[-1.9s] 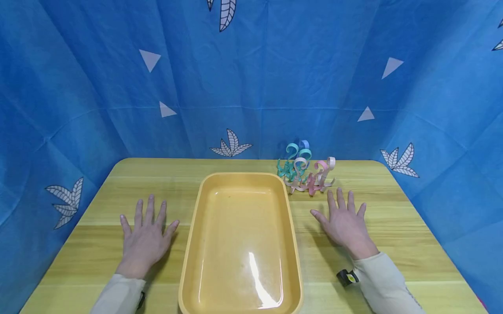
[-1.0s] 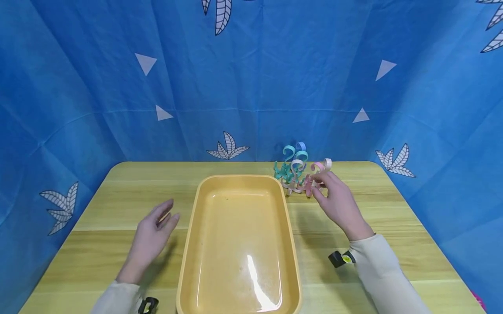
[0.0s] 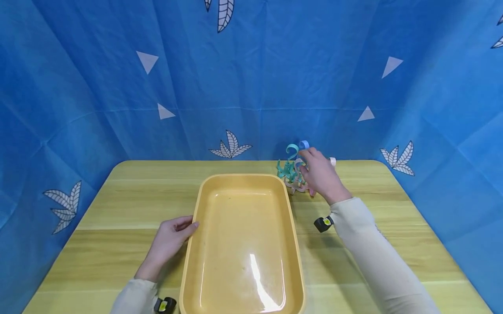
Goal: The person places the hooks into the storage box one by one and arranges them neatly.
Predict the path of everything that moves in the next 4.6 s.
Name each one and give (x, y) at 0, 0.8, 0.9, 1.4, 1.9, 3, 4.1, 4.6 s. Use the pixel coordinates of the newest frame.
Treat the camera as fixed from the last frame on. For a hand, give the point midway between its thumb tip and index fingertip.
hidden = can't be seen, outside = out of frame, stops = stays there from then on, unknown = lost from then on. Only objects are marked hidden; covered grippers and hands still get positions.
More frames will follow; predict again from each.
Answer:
pale gray multi-prong hook: (299, 179) (297, 179) (297, 179) (299, 175) (298, 170) (263, 187) (241, 197) (239, 199)
right hand: (300, 160) (301, 161) (301, 160) (302, 156) (301, 150) (261, 168) (239, 178) (237, 180)

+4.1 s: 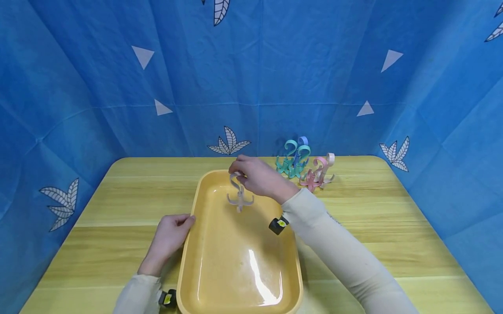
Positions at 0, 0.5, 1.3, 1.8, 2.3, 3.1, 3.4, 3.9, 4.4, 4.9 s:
right hand: (236, 175) (235, 177) (234, 178) (248, 171) (274, 165) (316, 157) (320, 159) stops

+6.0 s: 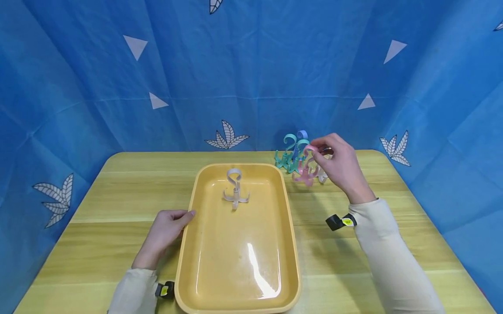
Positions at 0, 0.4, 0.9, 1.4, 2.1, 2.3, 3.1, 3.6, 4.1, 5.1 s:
pink multi-prong hook: (306, 167) (297, 164) (284, 167) (272, 176) (265, 187) (265, 190) stops
right hand: (311, 149) (302, 145) (286, 150) (272, 159) (266, 172) (266, 175) (269, 174) (270, 173) (282, 167) (322, 149)

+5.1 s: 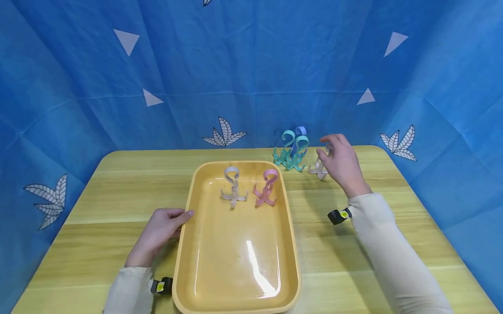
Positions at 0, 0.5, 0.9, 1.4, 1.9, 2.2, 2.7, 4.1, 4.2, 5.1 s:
off-white multi-prong hook: (319, 166) (319, 166) (323, 163) (324, 163) (323, 165) (323, 163) (321, 166) (280, 200) (276, 202) (241, 217)
right hand: (321, 146) (330, 145) (331, 145) (335, 145) (332, 147) (331, 146) (329, 147) (282, 183) (277, 186) (237, 202)

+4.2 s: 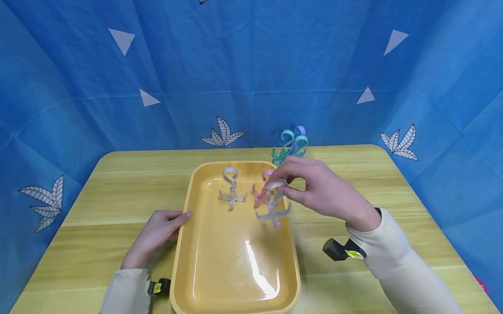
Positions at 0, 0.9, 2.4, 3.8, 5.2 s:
off-white multi-prong hook: (274, 205) (239, 219) (232, 224) stops
right hand: (275, 187) (235, 204) (229, 207) (285, 151) (304, 140)

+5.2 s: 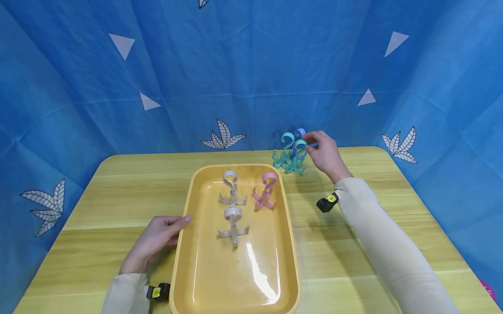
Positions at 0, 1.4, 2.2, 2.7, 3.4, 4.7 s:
teal multi-prong hook: (297, 159) (310, 157) (312, 171) (312, 176) (302, 184) (264, 218)
right hand: (305, 143) (317, 139) (321, 150) (321, 154) (310, 163) (265, 202)

